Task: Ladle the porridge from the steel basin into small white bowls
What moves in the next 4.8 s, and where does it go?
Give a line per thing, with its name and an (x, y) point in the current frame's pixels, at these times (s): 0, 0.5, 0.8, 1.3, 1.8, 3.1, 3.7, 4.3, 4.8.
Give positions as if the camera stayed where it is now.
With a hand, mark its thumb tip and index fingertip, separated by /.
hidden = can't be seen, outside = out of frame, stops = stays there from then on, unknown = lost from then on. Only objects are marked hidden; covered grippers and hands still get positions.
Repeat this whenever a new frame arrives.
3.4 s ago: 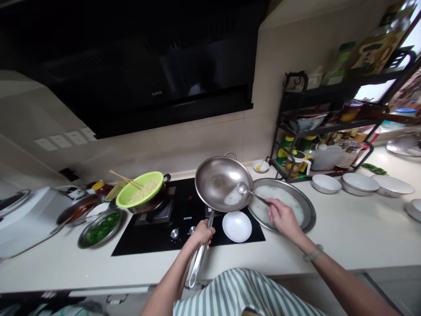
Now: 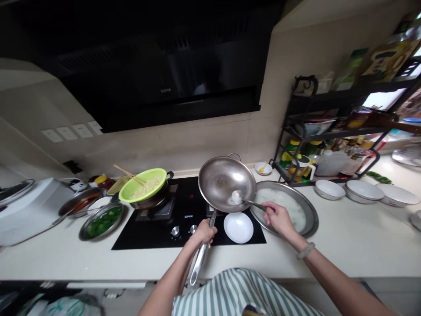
steel wok with long handle: (227, 184) (226, 184) (227, 184) (225, 185) (221, 185) (218, 183) (238, 181) (261, 180) (271, 179)
steel ladle with dark handle: (252, 204) (258, 203) (264, 201) (304, 213) (305, 216) (293, 218) (306, 209) (286, 208) (289, 206)
left hand: (215, 231)/(214, 227) (215, 231)/(214, 228) (216, 230)/(213, 229) (217, 234)/(216, 228) (221, 226)/(214, 229) (213, 229)/(208, 228) (220, 230)/(215, 226) (225, 221)/(227, 218) (234, 216)/(237, 213)
right hand: (266, 209)/(261, 205) (273, 209)/(272, 204) (283, 210)/(281, 204) (328, 228)/(324, 221) (327, 235)/(322, 227) (312, 248)/(316, 235) (324, 246)/(322, 231) (298, 231)/(289, 216) (296, 227)/(290, 210)

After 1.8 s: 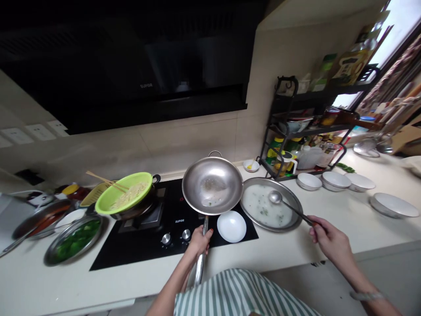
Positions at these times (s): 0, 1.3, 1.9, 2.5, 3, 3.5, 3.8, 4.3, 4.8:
steel wok with long handle: (212, 185) (209, 183) (230, 180) (252, 178) (261, 176) stops
steel ladle with dark handle: (293, 209) (282, 211) (293, 202) (275, 203) (278, 201) (279, 207) (275, 204) (273, 201) (275, 198)
left hand: (214, 227)/(208, 232) (207, 232)/(202, 231) (214, 233)/(209, 229) (219, 223)/(221, 220) (228, 217)/(231, 214) (230, 218)/(232, 216) (228, 220)/(229, 214) (223, 226)/(226, 219) (223, 227)/(224, 218)
right hand: (312, 225)/(307, 218) (301, 239)/(303, 225) (311, 236)/(308, 222) (287, 223)/(278, 210) (284, 219)/(279, 204) (285, 221)/(279, 210) (279, 215)/(275, 203) (276, 210)/(274, 199) (279, 209)/(275, 196)

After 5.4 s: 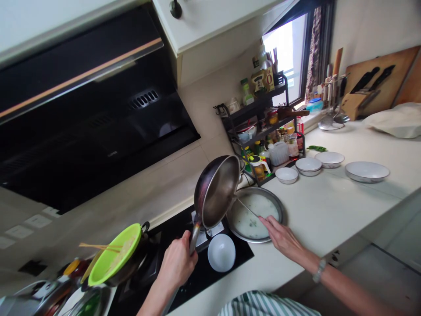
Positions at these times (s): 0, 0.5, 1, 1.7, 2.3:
steel wok with long handle: (218, 191) (222, 192) (222, 194) (216, 208) (197, 218)
steel ladle with dark handle: (249, 209) (266, 224) (264, 225) (269, 228) (276, 215)
left hand: (190, 253)/(191, 245) (197, 252)/(198, 242) (199, 255)/(200, 246) (205, 261)/(204, 260) (189, 273)/(193, 270)
right hand: (271, 229)/(258, 218) (291, 243)/(273, 234) (286, 243)/(272, 235) (291, 250)/(284, 242) (289, 237)/(291, 227)

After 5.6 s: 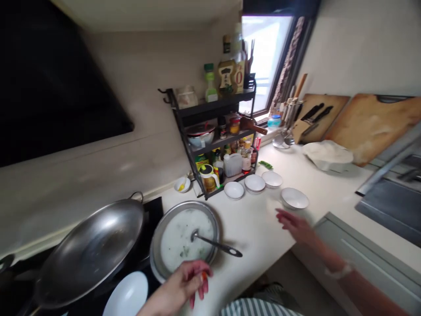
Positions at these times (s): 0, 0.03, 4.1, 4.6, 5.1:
dish covered with cream cloth: (328, 155) (328, 155) hidden outside outside
left hand: (212, 274)/(214, 278) (222, 261)/(222, 267) unknown
right hand: (281, 217)/(275, 211) (292, 211)/(286, 206) outside unknown

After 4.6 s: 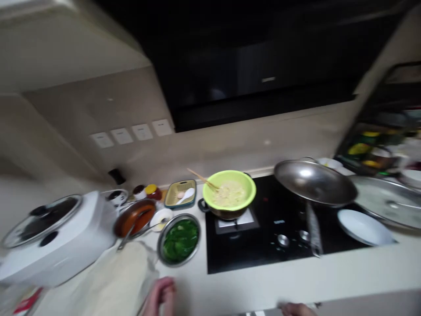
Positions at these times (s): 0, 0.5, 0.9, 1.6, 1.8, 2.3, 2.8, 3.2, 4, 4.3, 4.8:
steel ladle with dark handle: (405, 206) (405, 206) (405, 206) (405, 206) (405, 206) (415, 211) outside outside outside outside outside
small white bowl with blue pattern: (365, 227) (365, 227) (363, 228) (359, 225) (357, 225) (368, 228) (378, 226) (397, 231) outside outside outside

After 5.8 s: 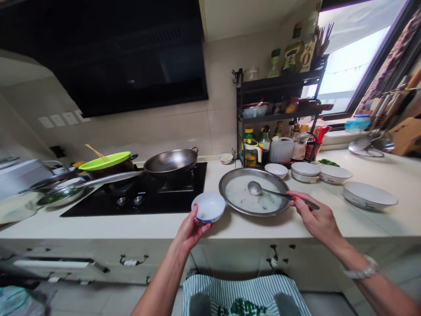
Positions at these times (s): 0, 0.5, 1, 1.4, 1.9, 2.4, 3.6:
steel ladle with dark handle: (278, 194) (271, 209) (272, 209) (285, 204) (282, 201) (280, 205) (276, 198)
right hand: (295, 199)/(287, 194) (280, 208)/(278, 207) (279, 207)/(278, 206) (292, 202)/(288, 200) (293, 202)/(286, 197) (289, 199)/(287, 199) (290, 195)/(289, 195)

